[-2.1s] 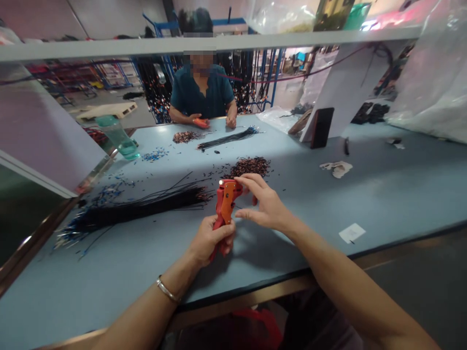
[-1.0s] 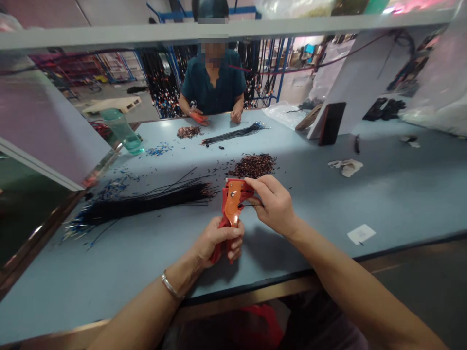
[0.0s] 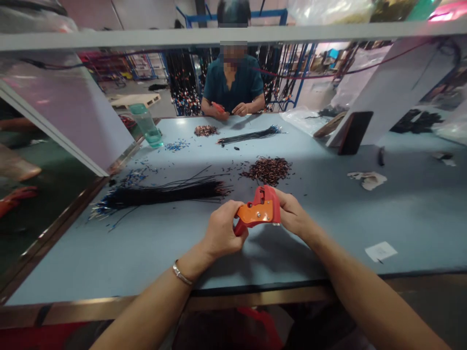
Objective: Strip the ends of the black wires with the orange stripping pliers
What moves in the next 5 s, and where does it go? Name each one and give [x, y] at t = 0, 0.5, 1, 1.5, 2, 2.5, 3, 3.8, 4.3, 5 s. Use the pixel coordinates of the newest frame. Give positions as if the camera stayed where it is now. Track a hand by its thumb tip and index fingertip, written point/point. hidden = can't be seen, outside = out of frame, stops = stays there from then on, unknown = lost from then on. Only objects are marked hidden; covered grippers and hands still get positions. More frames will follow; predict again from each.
orange stripping pliers: [254, 213] [256, 218] [255, 217] [254, 217] [255, 220] [255, 220] [255, 223] [255, 222] [254, 220] [231, 195]
left hand: [243, 227]/[248, 212] [239, 224]/[244, 211] [239, 223]/[245, 211] [237, 223]/[244, 210] [239, 220]/[244, 208] [237, 221]/[243, 209] [240, 221]/[244, 210] [240, 226]/[247, 212] [241, 225]/[246, 218] [242, 215]/[238, 211]
right hand: [263, 203]/[261, 207] [260, 215]/[254, 214] [261, 214]/[265, 218] [263, 216]/[262, 220] [261, 218]/[265, 221] [263, 214]/[264, 219] [264, 214]/[271, 221] [266, 218]/[270, 224] [264, 219]/[273, 225] [258, 209]/[255, 212]

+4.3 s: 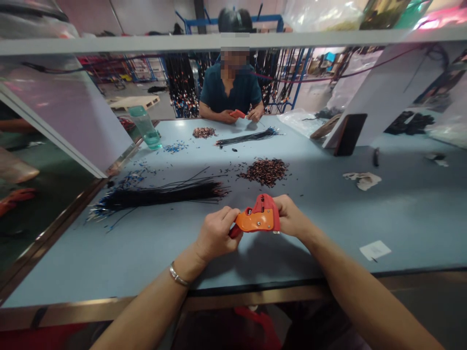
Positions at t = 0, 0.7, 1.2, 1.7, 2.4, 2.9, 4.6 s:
orange stripping pliers: [251, 221] [228, 196] [214, 195] [215, 196] [215, 198] [215, 194] [221, 192]
single black wire: hidden [270, 206] [280, 201] [297, 196] [290, 204] [294, 206] [284, 206]
left hand: [238, 226]/[243, 218] [239, 215]/[235, 212] [219, 203]/[229, 201] [219, 203]/[230, 200] [219, 203]/[229, 199] [219, 202]/[227, 197] [227, 200]/[235, 197]
right hand: [260, 220]/[270, 225] [254, 209]/[252, 213] [268, 201]/[264, 205] [277, 188]/[271, 189] [267, 202]/[262, 204] [261, 195]/[258, 196] [355, 180]/[356, 178]

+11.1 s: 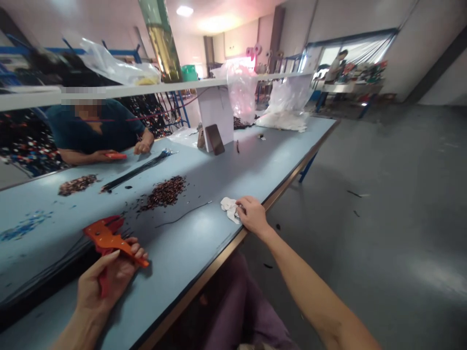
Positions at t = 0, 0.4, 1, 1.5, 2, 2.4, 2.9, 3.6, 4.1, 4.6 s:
orange stripping pliers: [112, 246] [112, 241] [114, 242] [117, 243] [116, 245] [123, 245] [116, 248] [80, 240] [118, 236] [121, 233]
crumpled white tissue: [231, 209] [230, 208] [231, 208] [232, 209] [232, 210] [220, 222] [172, 279] [134, 313] [119, 330] [119, 330]
left hand: [119, 253]/[127, 240] [122, 249]/[126, 236] [123, 251]/[132, 238] [127, 249]/[136, 240] [128, 253]/[139, 243] [132, 256]/[145, 243] [126, 256]/[139, 243] [91, 248]/[112, 228] [124, 244]/[139, 229] [128, 247]/[145, 229]
right hand: [238, 207]/[235, 206] [237, 206]/[234, 203] [238, 206]/[235, 205] [240, 204]/[237, 203] [239, 206]/[237, 205] [224, 217]/[222, 216] [181, 262]/[174, 270] [148, 296]/[138, 300] [180, 226]/[182, 223] [178, 222]/[179, 225]

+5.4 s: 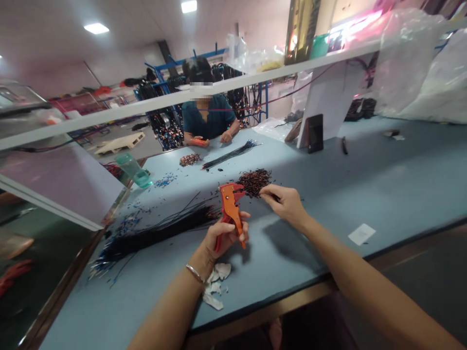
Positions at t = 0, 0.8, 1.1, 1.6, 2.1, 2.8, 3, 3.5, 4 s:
orange stripping pliers: [231, 210] [237, 214] stops
left hand: [234, 227]/[247, 216] [238, 234]/[253, 223] [239, 237]/[255, 225] [238, 238]/[254, 225] [239, 235]/[252, 221] [243, 233]/[255, 219] [244, 234]/[255, 217] stops

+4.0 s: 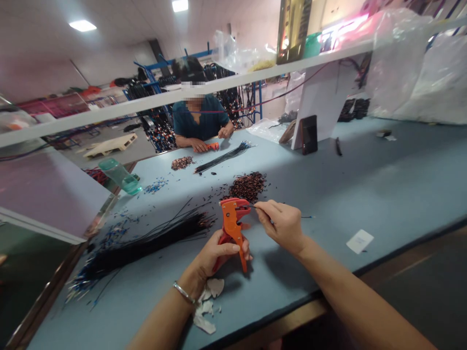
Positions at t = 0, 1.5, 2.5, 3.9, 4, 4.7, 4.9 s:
orange stripping pliers: [233, 227] [235, 231] [237, 232] [235, 231] [235, 231] [237, 229] [221, 224]
single black wire: [277, 212] [285, 213] [288, 212] [278, 213] [278, 212] [277, 212] [289, 209]
left hand: [240, 248]/[249, 228] [245, 252]/[250, 244] [249, 248]/[246, 249] [248, 243]/[241, 249] [249, 244]/[242, 249] [247, 243]/[243, 246] [235, 232]/[233, 234]
right hand: [259, 209]/[255, 209] [264, 212]/[257, 213] [264, 211]/[258, 212] [261, 212]/[257, 214] [261, 211]/[256, 213] [264, 208]/[258, 209] [270, 202]/[264, 201]

